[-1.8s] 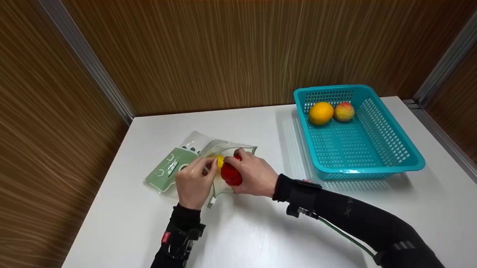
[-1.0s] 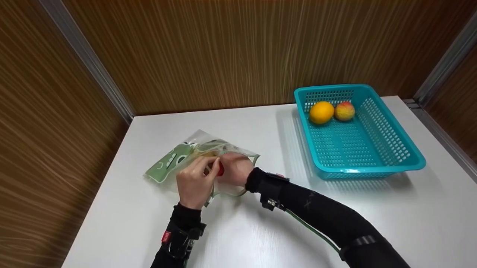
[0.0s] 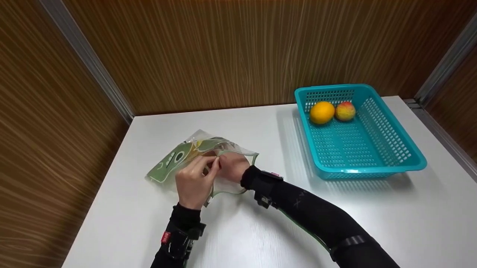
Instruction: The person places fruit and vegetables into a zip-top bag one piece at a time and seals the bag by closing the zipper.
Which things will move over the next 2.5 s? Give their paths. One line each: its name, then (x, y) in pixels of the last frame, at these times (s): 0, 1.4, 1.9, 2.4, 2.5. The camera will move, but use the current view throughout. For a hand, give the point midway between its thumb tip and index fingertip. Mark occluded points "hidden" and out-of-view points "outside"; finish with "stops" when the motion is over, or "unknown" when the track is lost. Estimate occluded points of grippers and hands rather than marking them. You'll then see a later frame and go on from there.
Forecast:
right hand: (223, 168) (249, 175) (282, 155) (324, 126) (332, 119)

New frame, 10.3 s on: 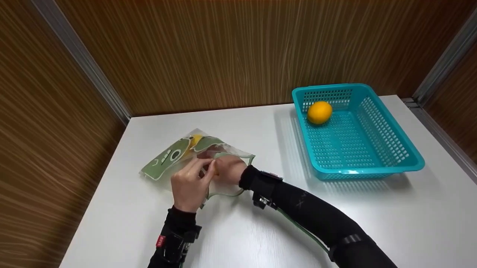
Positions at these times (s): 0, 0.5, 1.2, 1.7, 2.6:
right hand: (220, 172) (218, 169) (233, 178) (254, 171) (325, 125)

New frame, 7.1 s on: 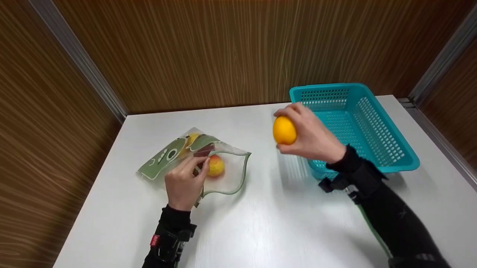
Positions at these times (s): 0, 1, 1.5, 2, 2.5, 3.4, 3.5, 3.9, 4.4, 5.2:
orange: (285, 130) (256, 166) (239, 181) (225, 176) (216, 172) (208, 168) (208, 168) (207, 169) (215, 172) (215, 170)
right hand: (280, 131) (252, 165) (234, 180) (221, 174) (214, 171) (218, 171) (219, 170) (216, 173) (219, 171) (252, 158)

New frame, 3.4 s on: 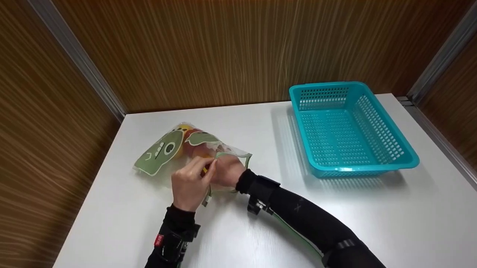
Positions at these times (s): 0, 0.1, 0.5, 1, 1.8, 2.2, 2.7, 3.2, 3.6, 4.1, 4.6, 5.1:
clear zip-top bag with green print: (192, 156) (191, 157) (191, 157) (191, 157) (192, 156) (192, 156) (193, 157) (210, 159) (218, 158) (228, 155) (236, 159) (242, 162)
red round fruit: (192, 137) (192, 137) (192, 137) (192, 137) (192, 137) (192, 137) (192, 137) (208, 147) (215, 147) (225, 144) (235, 148) (246, 153)
yellow-red peach: (198, 150) (198, 150) (198, 150) (198, 150) (198, 150) (198, 150) (198, 150) (200, 158) (209, 161) (224, 156) (240, 161) (249, 165)
orange: (209, 167) (209, 167) (208, 168) (215, 171) (216, 169) (216, 169) (216, 169) (215, 170) (222, 171) (224, 172) (219, 174) (230, 177)
yellow pear: (183, 130) (183, 130) (183, 130) (183, 130) (183, 130) (183, 130) (183, 130) (206, 133) (211, 135) (223, 137) (235, 139) (242, 143)
left hand: (219, 159) (219, 159) (217, 158) (215, 159) (215, 158) (214, 158) (215, 158) (227, 164) (231, 180) (218, 165) (207, 154) (210, 153)
right hand: (218, 169) (219, 169) (216, 172) (220, 169) (253, 156) (247, 158) (247, 159) (264, 144) (275, 140) (290, 140) (301, 155) (308, 147)

